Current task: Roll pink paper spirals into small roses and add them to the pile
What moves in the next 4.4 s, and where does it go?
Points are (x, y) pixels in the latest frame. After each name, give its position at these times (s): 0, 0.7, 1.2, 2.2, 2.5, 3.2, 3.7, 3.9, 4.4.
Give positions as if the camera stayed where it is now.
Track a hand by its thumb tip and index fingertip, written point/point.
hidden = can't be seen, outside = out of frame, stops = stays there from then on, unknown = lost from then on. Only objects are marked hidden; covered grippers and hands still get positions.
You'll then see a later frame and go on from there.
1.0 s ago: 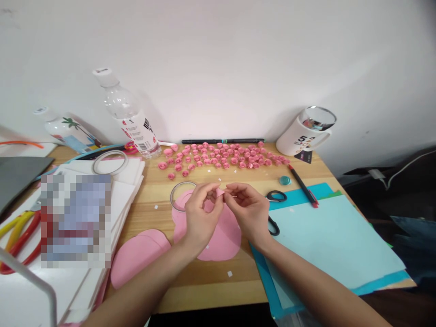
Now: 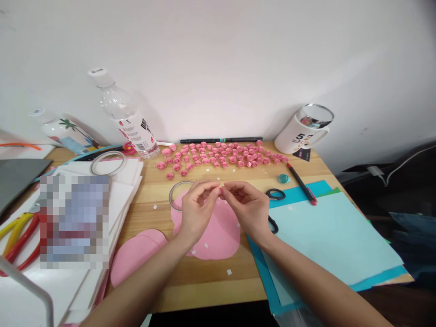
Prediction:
small pink paper rose: (221, 186) (219, 191) (222, 191) (185, 170) (181, 171) (171, 169) stops
thin white tape roll: (182, 195) (182, 195) (182, 195) (189, 187) (187, 186) (187, 187) (186, 186) (186, 187) (183, 190)
black-handled scissors: (270, 205) (270, 205) (270, 205) (270, 205) (270, 205) (258, 205) (264, 199) (278, 192) (211, 203)
left hand: (236, 188)/(239, 186) (236, 194)/(239, 185) (236, 193)/(244, 185) (204, 174)/(210, 164) (201, 174)/(204, 164) (193, 172)/(190, 159) stops
right hand: (242, 190)/(243, 187) (242, 194)/(244, 193) (244, 192)/(244, 191) (219, 192)/(213, 189) (216, 190)/(220, 173) (287, 213)/(281, 192) (294, 204)/(288, 190) (297, 200)/(290, 180) (224, 215)/(228, 191)

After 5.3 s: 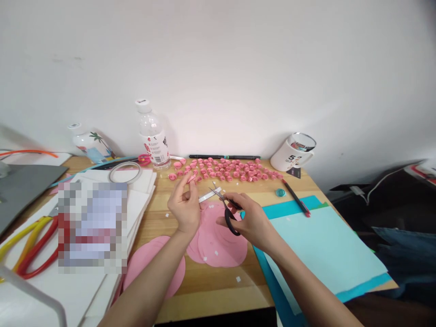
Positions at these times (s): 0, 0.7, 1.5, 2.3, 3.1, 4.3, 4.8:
small pink paper rose: (191, 179) (196, 178) (212, 187) (215, 187) (223, 193) (233, 202) (230, 196)
black-handled scissors: (227, 207) (232, 205) (263, 216) (269, 207) stops
left hand: (210, 181)/(207, 170) (213, 182)/(213, 172) (228, 190)/(234, 184) (231, 190)/(236, 183) (240, 193)/(245, 189) (242, 202)/(256, 199) (242, 197)/(251, 195)
right hand: (236, 217)/(239, 201) (242, 217)/(247, 207) (288, 222)/(275, 204) (270, 204)/(270, 206) (263, 192)/(264, 199) (249, 204)/(252, 205) (250, 196)/(252, 201)

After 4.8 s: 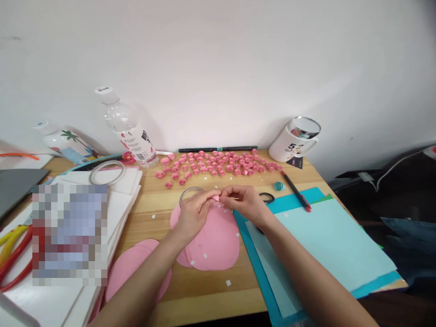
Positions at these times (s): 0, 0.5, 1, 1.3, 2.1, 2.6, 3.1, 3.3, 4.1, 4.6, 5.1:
right hand: (237, 198)/(241, 202) (235, 197)/(240, 200) (235, 197)/(235, 200) (235, 197)/(235, 199) (235, 196)/(235, 200) (235, 196)/(235, 200) (234, 196)/(235, 202) (239, 194)/(241, 200) (242, 194)/(237, 195) (241, 195)/(235, 195) (237, 199)/(228, 193)

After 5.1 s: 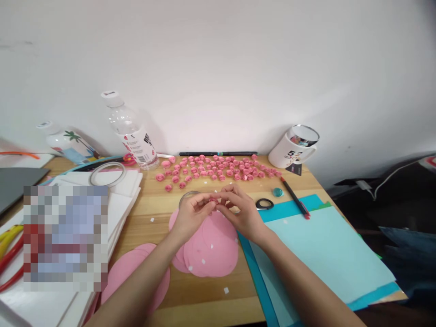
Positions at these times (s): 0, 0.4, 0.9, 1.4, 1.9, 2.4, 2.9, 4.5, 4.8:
small pink paper rose: (217, 201) (214, 198) (213, 197) (211, 204) (209, 201) (212, 199) (214, 200) (230, 192) (241, 187)
left hand: (234, 202)/(238, 197) (234, 200)/(236, 197) (235, 199)/(239, 198) (231, 201)/(238, 195) (227, 202)/(232, 197) (226, 204)/(231, 193) (231, 204)/(234, 198) (223, 200)/(227, 193) (219, 197)/(223, 192)
right hand: (237, 204)/(228, 197) (237, 201)/(231, 194) (239, 201)/(233, 199) (237, 204)/(230, 202) (238, 205)/(228, 203) (233, 206)/(232, 202) (234, 203)/(233, 202) (247, 193)/(247, 190) unknown

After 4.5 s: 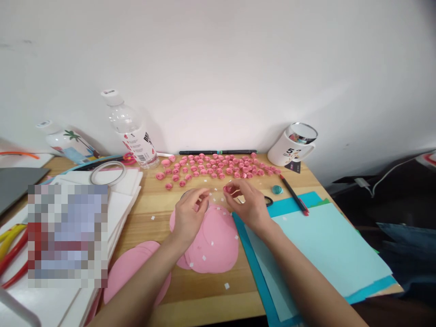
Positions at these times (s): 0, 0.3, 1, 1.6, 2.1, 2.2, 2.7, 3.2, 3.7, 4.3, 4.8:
small pink paper rose: (230, 190) (241, 184) (260, 175) hidden hidden hidden hidden hidden hidden hidden hidden
thin white tape roll: (193, 200) (193, 200) (193, 200) (191, 200) (179, 200) stops
pink paper spiral: (219, 231) (219, 231) (219, 231) (219, 231) (219, 228) (219, 228) (222, 233) (210, 198) (215, 197) (212, 202) (215, 202)
left hand: (223, 198)/(227, 191) (219, 195)/(224, 189) (215, 193)/(223, 188) (232, 213)/(234, 194) (216, 195)/(221, 188) (218, 196)/(223, 189) (229, 199)/(231, 193) (222, 187)/(220, 176) (230, 194)/(234, 188) (226, 189)/(225, 177) (229, 199)/(237, 190)

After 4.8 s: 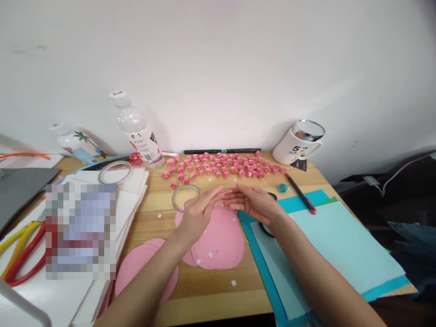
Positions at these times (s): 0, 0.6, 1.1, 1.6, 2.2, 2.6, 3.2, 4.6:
pink paper spiral: (221, 199) (222, 210) (221, 207) (219, 211) (216, 207) (218, 208) (218, 209) (222, 209)
left hand: (234, 197)/(242, 188) (237, 193)/(238, 201) (234, 192)/(234, 196) (235, 193)/(233, 194) (240, 197)/(237, 196) (241, 198)/(236, 199) stops
right hand: (253, 181)/(247, 192) (242, 203)/(245, 207) (245, 192)/(242, 194) (241, 207)/(237, 201) (243, 197)/(238, 198) (244, 202)/(241, 196) (242, 203)/(240, 199) (245, 198)/(242, 186)

